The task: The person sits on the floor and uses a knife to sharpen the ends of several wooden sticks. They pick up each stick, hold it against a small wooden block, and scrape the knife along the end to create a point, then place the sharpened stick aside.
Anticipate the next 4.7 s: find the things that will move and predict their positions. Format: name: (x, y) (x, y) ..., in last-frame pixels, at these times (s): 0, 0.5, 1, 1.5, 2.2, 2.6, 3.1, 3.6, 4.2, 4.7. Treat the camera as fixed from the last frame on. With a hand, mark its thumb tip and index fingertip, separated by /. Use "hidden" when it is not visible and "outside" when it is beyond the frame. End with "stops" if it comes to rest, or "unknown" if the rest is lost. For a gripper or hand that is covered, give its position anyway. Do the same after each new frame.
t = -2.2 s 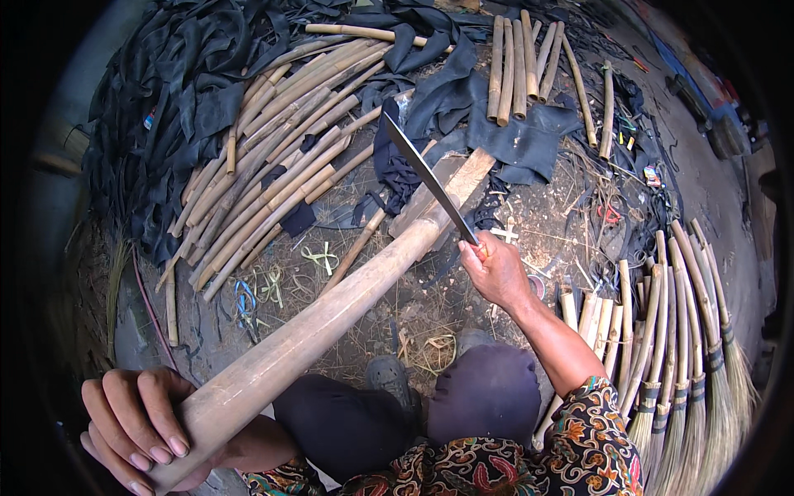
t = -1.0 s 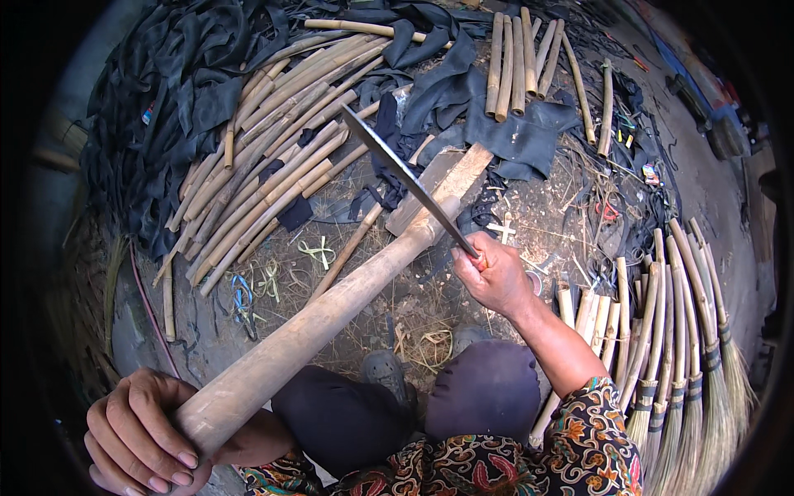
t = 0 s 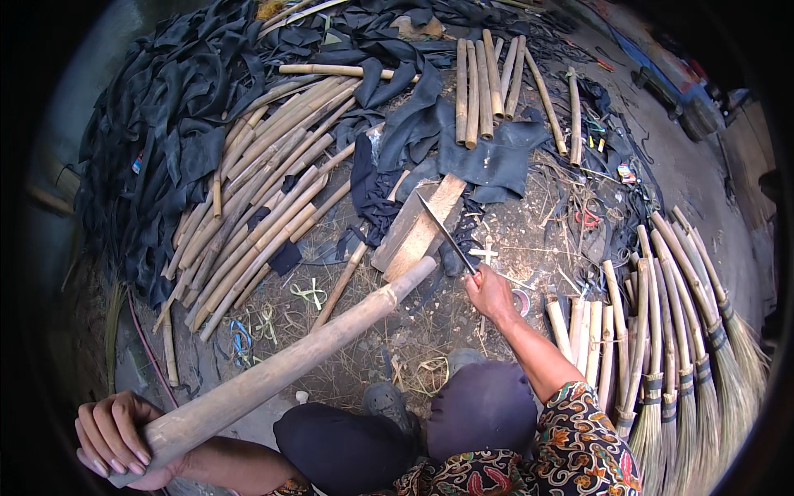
machete with orange handle: (450, 238) (455, 278) stops
grey-tan bamboo stick: (310, 350) (322, 235) (550, 118) (526, 93) stops
slim tan bamboo stick: hidden hidden hidden (258, 259) (261, 261) (271, 303) (261, 323) stops
yellow bamboo stick with slanted end: hidden hidden hidden (264, 244) (264, 244) (264, 244) (264, 244) (273, 255) (272, 274) (337, 247)
right hand: (457, 280)/(471, 265) (459, 325)/(465, 310) (556, 168)/(577, 164) (542, 264)/(550, 245) (566, 345)/(577, 327) (545, 337)/(549, 318) (538, 342)/(542, 323) (540, 363)/(546, 344) (484, 309)/(486, 289) (446, 334)/(443, 317)

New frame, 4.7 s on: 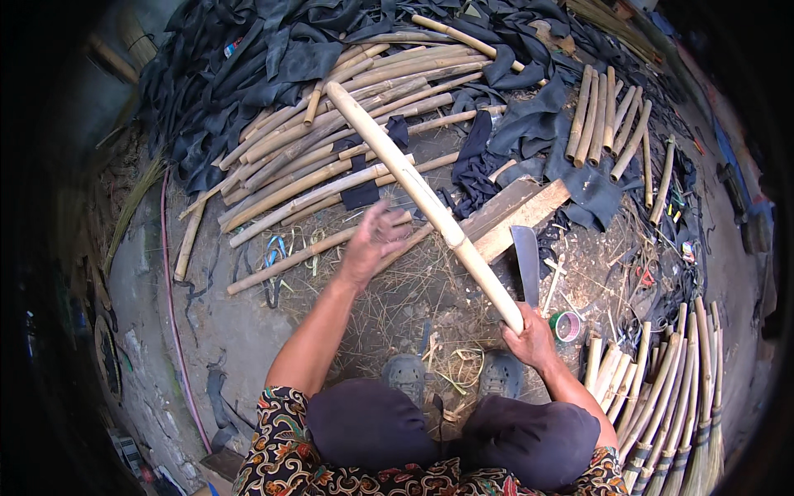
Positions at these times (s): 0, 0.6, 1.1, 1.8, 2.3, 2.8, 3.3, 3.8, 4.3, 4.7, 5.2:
machete with orange handle: (530, 278) (528, 280) (531, 281) (594, 217) (599, 230) (580, 223) (580, 252) (581, 244) (559, 244) (563, 246) (580, 260)
yellow bamboo stick with slanted end: (428, 201) (304, 228) (335, 187) (504, 156) (599, 211) (605, 230) (623, 259) (615, 265) (615, 283) (606, 282) (606, 288)
left hand: (385, 220)/(392, 204) (150, 165)/(163, 163) (171, 161)/(185, 158) (164, 21)/(189, 83) (610, 95)/(591, 147) (613, 133)/(596, 182) (600, 158)/(592, 233) (499, 204)/(574, 252) (531, 166)/(587, 273) (519, 138)/(591, 272) (564, 145)/(583, 296)
right hand: (506, 328)/(509, 311) (525, 317)/(547, 297) (527, 322)/(542, 308) (582, 274)/(580, 262) (584, 308)/(592, 302) (572, 294)/(579, 294) (567, 301)/(574, 304) (569, 307)/(580, 303) (565, 309)/(578, 302) (560, 312)/(574, 304) (568, 313)/(583, 307)

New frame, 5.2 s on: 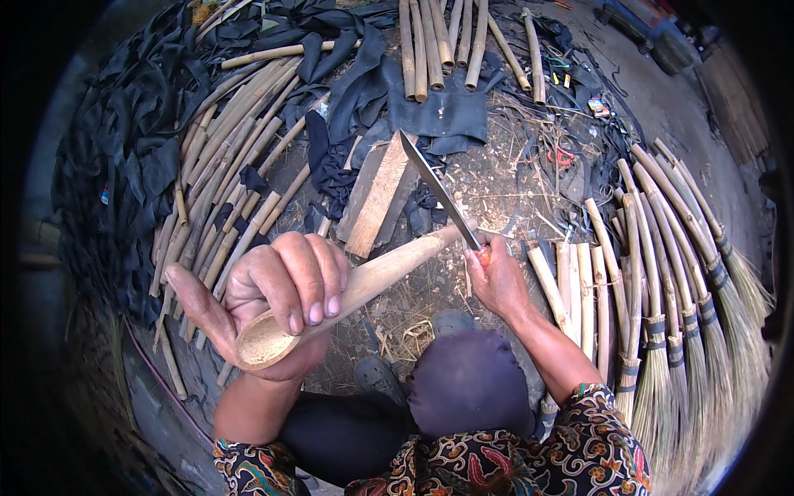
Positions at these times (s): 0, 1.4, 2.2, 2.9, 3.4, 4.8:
machete with orange handle: (445, 201) (459, 217) (481, 218) (500, 221) (498, 219) (439, 188)
yellow bamboo stick with slanted end: (375, 275) (355, 281) (379, 329) (260, 331) stops
whitish bamboo stick: (222, 279) (222, 279) (222, 279) (222, 279) (239, 268) (217, 253)
left hand: (166, 265)/(286, 333) (165, 239)/(267, 289) (377, 308)/(379, 253) (232, 348)/(252, 340) (215, 307)/(233, 312) (127, 291)/(133, 261)
right hand: (463, 257)/(479, 241) (475, 261)/(491, 249) (482, 250)/(495, 239) (497, 247)/(507, 246) (504, 259)/(515, 244) (453, 243)/(459, 242)

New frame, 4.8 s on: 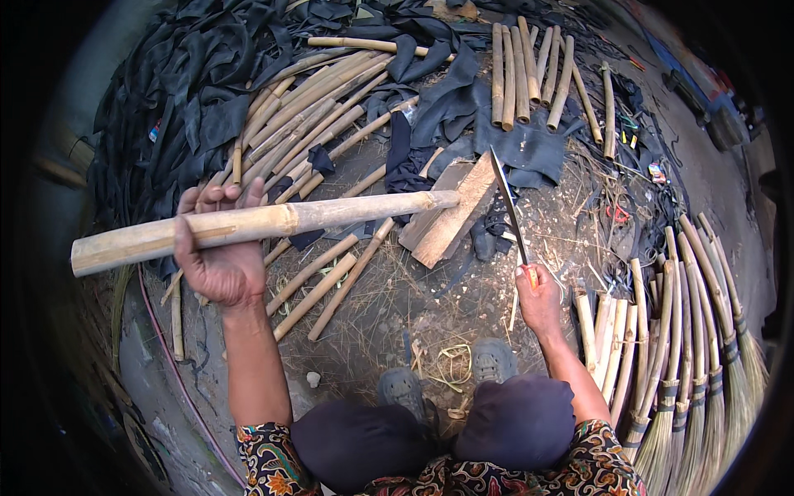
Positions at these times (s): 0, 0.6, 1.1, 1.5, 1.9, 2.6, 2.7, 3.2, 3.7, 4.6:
machete with orange handle: (512, 217) (445, 191) (443, 197) (433, 209) (430, 217) (425, 216) (449, 204) (472, 237) (481, 246) (481, 246)
whitish bamboo stick: (285, 219) (328, 234) (309, 244) (280, 251) (295, 252) (300, 264) (287, 256) (257, 265) (530, 144) (524, 66)
right hand: (518, 273)/(521, 273) (455, 243)/(462, 246) (462, 246)/(470, 247) (466, 252)/(474, 254) (468, 265)/(475, 266) (463, 261)/(472, 260) (469, 256)/(478, 258) (452, 286)/(457, 247) (526, 279)/(532, 280) (489, 196)/(498, 176)

